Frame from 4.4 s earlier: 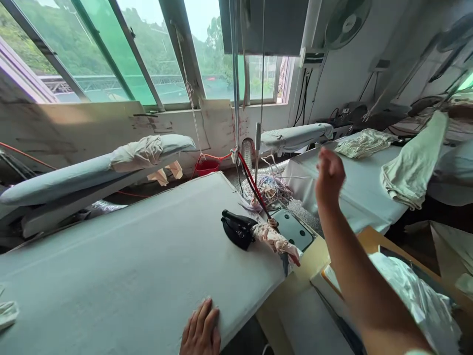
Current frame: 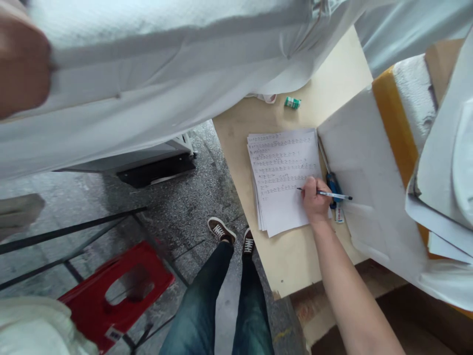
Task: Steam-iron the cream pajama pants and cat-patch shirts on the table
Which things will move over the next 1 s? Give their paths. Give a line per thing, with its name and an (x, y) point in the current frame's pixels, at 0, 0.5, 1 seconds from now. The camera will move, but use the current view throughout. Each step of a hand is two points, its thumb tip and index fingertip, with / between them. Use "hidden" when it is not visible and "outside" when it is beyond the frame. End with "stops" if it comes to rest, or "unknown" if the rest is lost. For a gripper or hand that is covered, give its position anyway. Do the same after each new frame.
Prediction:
ballpoint pen: (327, 194) (324, 182) (324, 182)
right hand: (310, 177)/(304, 191) (321, 200)/(325, 204) (322, 221)/(319, 216)

